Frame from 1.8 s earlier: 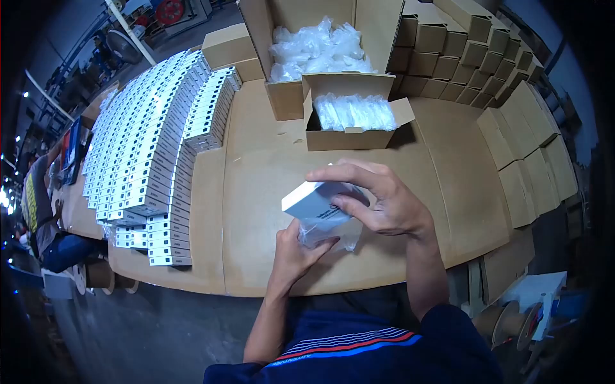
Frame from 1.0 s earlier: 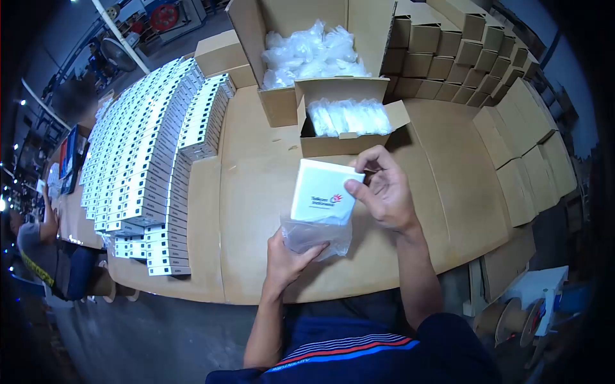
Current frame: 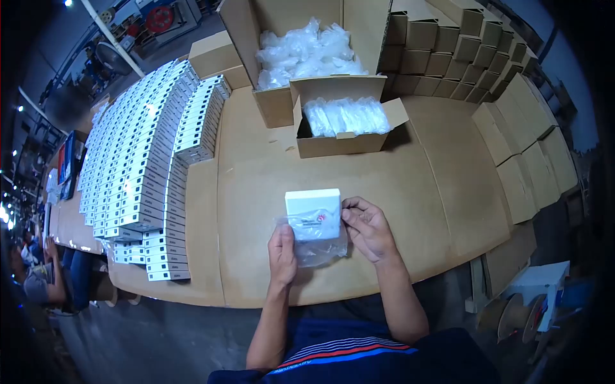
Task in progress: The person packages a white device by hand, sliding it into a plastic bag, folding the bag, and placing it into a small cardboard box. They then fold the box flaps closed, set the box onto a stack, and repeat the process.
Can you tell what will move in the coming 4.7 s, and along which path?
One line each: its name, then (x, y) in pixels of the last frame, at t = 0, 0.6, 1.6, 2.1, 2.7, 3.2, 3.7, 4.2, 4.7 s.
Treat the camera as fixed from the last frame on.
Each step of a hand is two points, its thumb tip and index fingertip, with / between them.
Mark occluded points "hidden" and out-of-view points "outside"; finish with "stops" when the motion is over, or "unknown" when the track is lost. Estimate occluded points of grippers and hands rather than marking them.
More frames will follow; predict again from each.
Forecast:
white square device: (313, 215) (321, 232) (320, 220) (324, 227) (333, 191) (311, 106) (302, 117) (301, 122) (301, 122)
clear plastic bag: (314, 240) (322, 231) (320, 217) (321, 227) (330, 191) (310, 103) (302, 114) (301, 120) (301, 120)
left hand: (283, 226)/(298, 215) (284, 223)/(292, 199) (291, 216)/(307, 214) (313, 228)/(303, 202) (307, 191)/(304, 169) (301, 158)/(288, 130) (292, 157)/(290, 132) (272, 163)/(265, 135) (197, 161)/(183, 142)
right hand: (344, 214)/(340, 205) (356, 210)/(344, 203) (337, 236)/(333, 225) (338, 236)/(334, 216) (352, 203)/(351, 190) (315, 115)/(320, 102) (296, 126)/(303, 121) (308, 160)/(302, 128) (217, 151)/(198, 125)

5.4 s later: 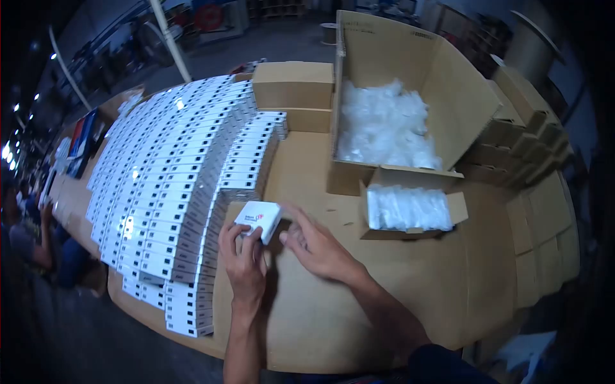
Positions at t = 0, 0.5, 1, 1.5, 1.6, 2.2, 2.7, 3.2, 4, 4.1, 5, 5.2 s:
white square device: (258, 222) (443, 195) (465, 137) (457, 127) (461, 123) (448, 231) (419, 304) (425, 288) (414, 294) (415, 294) (415, 306) (419, 298)
clear plastic bag: hidden hidden hidden (410, 86) (420, 100) (422, 270) (390, 325) (400, 315) (392, 312) (402, 320) (394, 308) (389, 317)
left hand: (256, 245)/(259, 231) (400, 190)/(401, 179) (401, 125)/(400, 122) (401, 63)/(393, 66) (408, 65)/(403, 70) (413, 246)/(414, 248) (386, 315)/(373, 311) (375, 320)/(367, 290) (389, 323)/(389, 312) (401, 328)/(414, 320) (389, 320)/(379, 301) (392, 324)/(384, 313)
right hand: (287, 240)/(284, 207) (451, 208)/(442, 203) (473, 153)/(468, 141) (460, 138)/(465, 114) (458, 135)/(469, 110) (451, 258)/(449, 254) (413, 330)/(412, 323) (421, 312)/(417, 309) (403, 320)/(409, 311) (402, 323)/(410, 314) (411, 325)/(411, 320) (412, 320)/(410, 317)

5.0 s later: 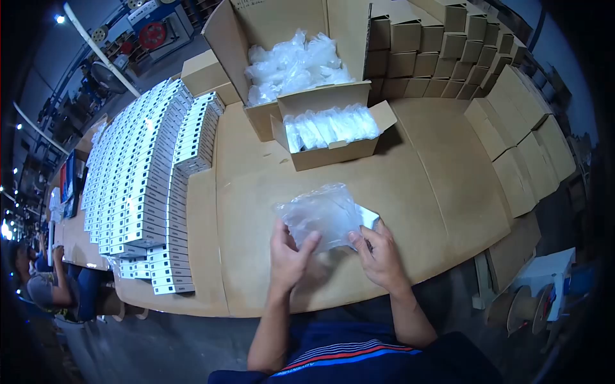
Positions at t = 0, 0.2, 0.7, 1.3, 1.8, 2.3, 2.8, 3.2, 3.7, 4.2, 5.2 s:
white square device: (361, 220) (363, 212) (376, 200) (334, 219) (321, 222) (310, 228) (313, 227) (318, 232) (315, 227) (314, 230) (291, 119)
clear plastic bag: (321, 217) (323, 230) (321, 238) (326, 244) (330, 252) (314, 238) (313, 224) (317, 231) (315, 223) (313, 230) (289, 115)
left hand: (314, 228)/(301, 212) (324, 235)/(316, 226) (326, 249)/(316, 233) (330, 252)/(321, 235) (298, 235)/(314, 228) (281, 229)/(298, 220) (275, 224)/(291, 205) (302, 231)/(305, 219) (288, 219)/(299, 222) (305, 237)/(302, 218) (316, 161)/(283, 119)
right hand: (351, 235)/(353, 232) (351, 230)/(353, 229) (381, 214)/(373, 202) (347, 216)/(356, 195) (328, 203)/(334, 191) (337, 221)/(338, 213) (330, 230)/(330, 209) (324, 238)/(321, 224) (324, 246)/(317, 233) (325, 238)/(322, 221) (302, 134)/(302, 110)

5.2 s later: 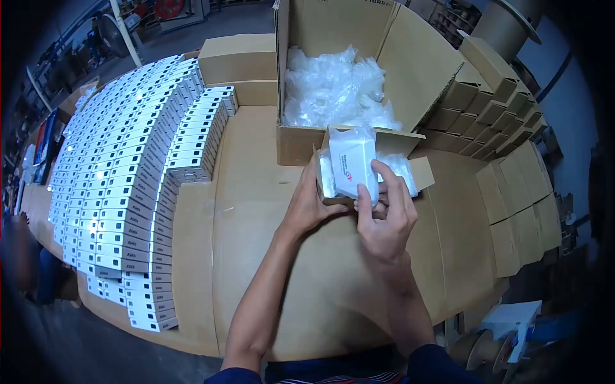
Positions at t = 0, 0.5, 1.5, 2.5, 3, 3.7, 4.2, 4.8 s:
white square device: (354, 168) (341, 168) (339, 173) hidden hidden hidden hidden hidden
clear plastic bag: (353, 161) (340, 163) (339, 169) hidden hidden hidden hidden hidden
small cardboard box: (369, 180) (366, 179) (373, 175) (390, 225) (386, 256) (384, 255) (391, 258) (392, 258)
left hand: (349, 209)/(321, 151) (342, 210)/(321, 153) (345, 203)/(325, 159) (366, 248)/(340, 191) (371, 278)/(337, 223) (372, 269)/(335, 219) (366, 269)/(350, 245) (350, 276)/(356, 266)
right hand: (360, 189)/(374, 163) (350, 187)/(357, 166) (317, 202)/(338, 170) (395, 250)/(419, 210) (391, 272)/(416, 235) (388, 272)/(415, 234) (398, 265)/(423, 243) (381, 289)/(390, 283)

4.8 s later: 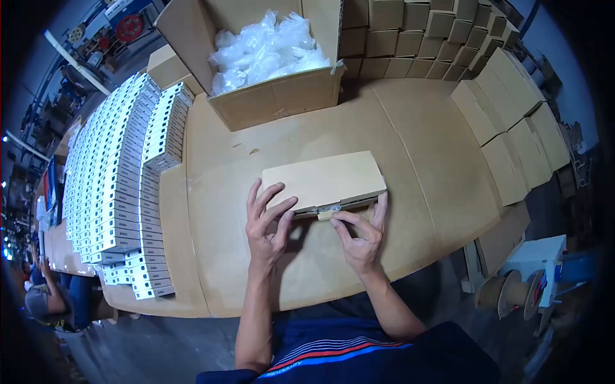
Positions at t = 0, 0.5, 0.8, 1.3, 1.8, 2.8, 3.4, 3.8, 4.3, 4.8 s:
small cardboard box: (324, 185) (324, 186) (324, 184) (321, 186) (321, 187) (328, 180) (325, 185) (432, 205) (553, 157) (547, 139)
left hand: (291, 212)/(292, 200) (319, 223)/(326, 208) (319, 222)/(324, 214) (305, 219)/(315, 193) (317, 219)/(313, 215) (323, 207)/(305, 182) (294, 209)/(277, 171) (387, 205)/(391, 191) (538, 135)/(551, 120) (535, 117)/(544, 103)
right hand: (333, 223)/(338, 214) (364, 205)/(367, 198) (375, 197)/(379, 191) (341, 217)/(338, 188) (341, 211)/(344, 208) (345, 207)/(361, 171) (348, 216)/(379, 169) (439, 248)/(477, 232) (557, 186)/(571, 190) (554, 166)/(564, 172)

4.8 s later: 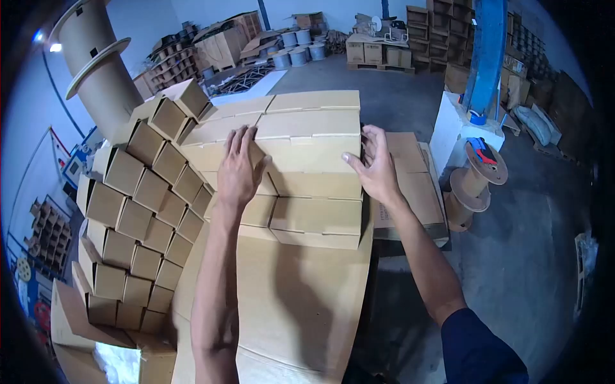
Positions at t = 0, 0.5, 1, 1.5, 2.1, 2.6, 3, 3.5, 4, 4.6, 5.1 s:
small cardboard box: (100, 202) (100, 202) (100, 202) (86, 199) (46, 203) outside outside outside outside outside outside
left hand: (266, 157)/(253, 127) (266, 155)/(248, 127) (92, 173)/(87, 172) (73, 200)/(85, 202) (31, 224)/(46, 209) outside outside outside outside outside outside
right hand: (344, 155)/(364, 131) (346, 160)/(361, 140) (157, 236)/(149, 202) (97, 218)/(84, 179) (47, 254)/(30, 200) outside outside outside outside (170, 382)/(159, 365) (159, 379)/(151, 363)

